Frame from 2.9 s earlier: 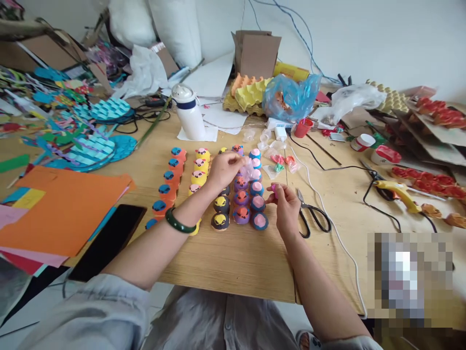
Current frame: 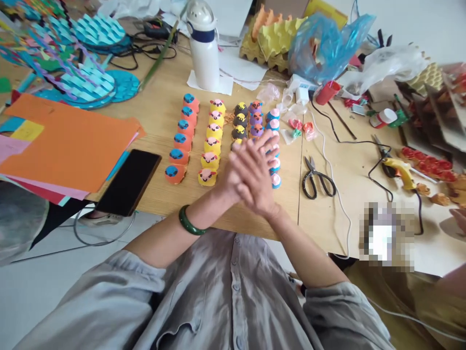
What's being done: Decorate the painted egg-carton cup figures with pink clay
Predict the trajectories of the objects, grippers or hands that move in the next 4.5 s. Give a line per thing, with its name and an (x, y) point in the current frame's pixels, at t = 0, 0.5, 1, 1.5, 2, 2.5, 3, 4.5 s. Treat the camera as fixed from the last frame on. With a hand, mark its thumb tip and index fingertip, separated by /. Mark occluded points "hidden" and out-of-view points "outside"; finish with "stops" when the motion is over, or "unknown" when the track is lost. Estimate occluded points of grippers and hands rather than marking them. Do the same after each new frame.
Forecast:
pink clay lump: hidden hidden (272, 176) (264, 192) (268, 199) (318, 205) (270, 199) (261, 195)

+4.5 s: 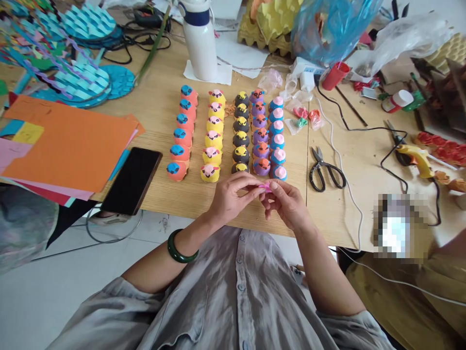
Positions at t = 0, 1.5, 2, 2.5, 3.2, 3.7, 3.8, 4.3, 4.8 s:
pink clay lump: (267, 190) (279, 186) hidden hidden (268, 195) (265, 194) (264, 194) (267, 193) (259, 189)
left hand: (265, 189)/(266, 186) (253, 176)/(254, 173) (249, 178)/(255, 176) (251, 178)/(253, 172) (254, 176)/(256, 168) (256, 184)/(261, 178) (254, 183)/(259, 180) (250, 175)/(253, 193) (255, 178)/(254, 179)
right hand: (271, 181)/(264, 192) (281, 178)/(275, 178) (272, 181)/(268, 179) (271, 182)/(265, 182) (247, 191)/(246, 185) (257, 178)/(258, 192) (259, 176)/(258, 191) (250, 188)/(249, 187) (253, 168)/(260, 193)

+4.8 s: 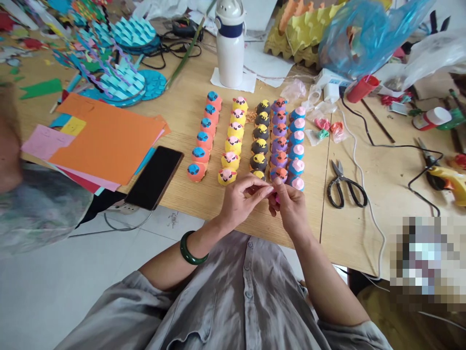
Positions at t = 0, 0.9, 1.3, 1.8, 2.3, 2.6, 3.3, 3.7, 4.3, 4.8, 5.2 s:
pink clay lump: (277, 200) (287, 185) (281, 169) (275, 152) (270, 152) stops
left hand: (273, 188)/(271, 189) (285, 171)/(288, 163) (286, 130)/(292, 137) (289, 128)/(288, 145) (294, 142)/(297, 145) (294, 146)/(296, 149) (294, 143)/(293, 150) (291, 140)/(290, 144) (294, 144)/(295, 140) stops
right hand: (273, 178)/(276, 204) (284, 162)/(283, 188) (306, 142)/(299, 135) (295, 152)/(297, 133) (301, 146)/(296, 152) (304, 144)/(298, 150) (302, 146)/(293, 157) (297, 149)/(297, 146) stops

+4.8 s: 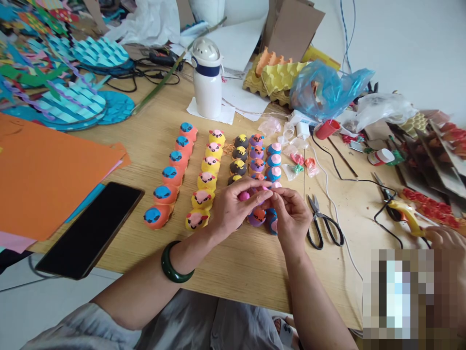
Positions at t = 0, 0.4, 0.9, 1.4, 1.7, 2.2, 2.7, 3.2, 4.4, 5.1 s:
left hand: (270, 191)/(269, 188) (269, 189)/(269, 183) (267, 185)/(267, 186) (270, 190)/(269, 188) (266, 188)/(265, 192) (268, 188)/(267, 190) (269, 189)/(268, 194) (266, 182)/(264, 194) (267, 185)/(265, 203) (274, 191)/(269, 197)
right hand: (271, 194)/(272, 192) (273, 194)/(275, 193) (270, 193)/(271, 191) (270, 192)/(271, 192) (268, 194)/(272, 191) (269, 193)/(272, 189) (268, 195)/(267, 189) (286, 187)/(284, 184) (272, 190)/(269, 190) (273, 190)/(269, 183)

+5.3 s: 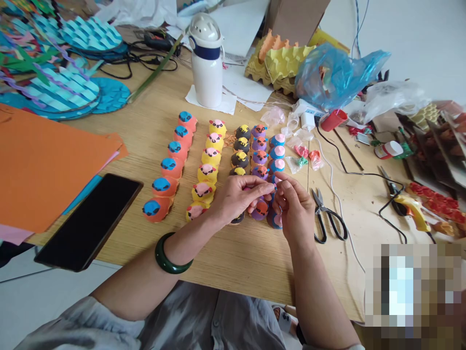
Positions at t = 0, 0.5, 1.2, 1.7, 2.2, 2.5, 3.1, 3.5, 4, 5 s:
pink clay lump: hidden hidden (248, 188) (247, 188) (246, 187) (241, 192) (229, 203) (225, 208) stops
small pink clay piece: (275, 187) (274, 182) (281, 182) (278, 181) (274, 181) (275, 187) (263, 198) (257, 199) stops
left hand: (279, 185)/(273, 192) (275, 182)/(271, 193) (267, 170)/(274, 181) (270, 174)/(277, 185) (264, 169)/(268, 167) (271, 182)/(275, 181) (262, 199)/(262, 202) (255, 195)/(262, 200) (258, 201)/(260, 201) (258, 204)/(258, 198)
right hand: (282, 181)/(273, 173) (274, 184)/(270, 182) (288, 177)/(275, 184) (266, 193)/(258, 181) (279, 182)/(279, 174) (281, 183)/(280, 173) (264, 196)/(257, 189) (261, 200)/(258, 190) (255, 202)/(251, 191) (258, 202)/(256, 201)

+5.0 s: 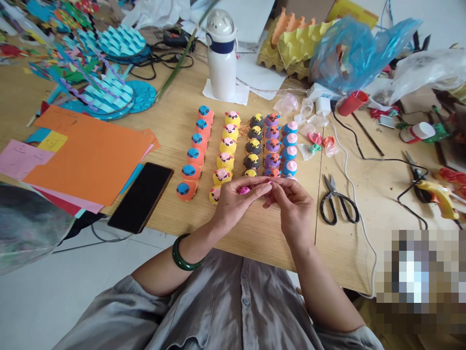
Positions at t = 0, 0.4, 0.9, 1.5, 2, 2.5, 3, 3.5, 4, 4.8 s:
pink clay lump: (243, 190) (244, 191) (248, 194) (249, 199) (244, 197) (245, 199) (234, 191) (241, 196) stops
small pink clay piece: (272, 183) (270, 187) (278, 192) (278, 188) (275, 189) (275, 190) (276, 189) (276, 188) (274, 190) (269, 193)
left hand: (271, 185)/(271, 180) (271, 184)/(268, 193) (279, 195)/(277, 181) (276, 193)/(277, 189) (270, 190)/(274, 178) (270, 192)/(273, 192) (256, 184)/(261, 178) (265, 192)/(268, 183) (270, 194)/(274, 192) (271, 197)/(274, 185)
right hand: (271, 182)/(270, 182) (269, 190)/(268, 184) (283, 183)/(277, 194) (281, 184)/(276, 199) (281, 185)/(276, 194) (282, 185)/(270, 197) (281, 185)/(275, 198) (279, 182)/(277, 198) (280, 185)/(272, 203) (276, 187)/(271, 203)

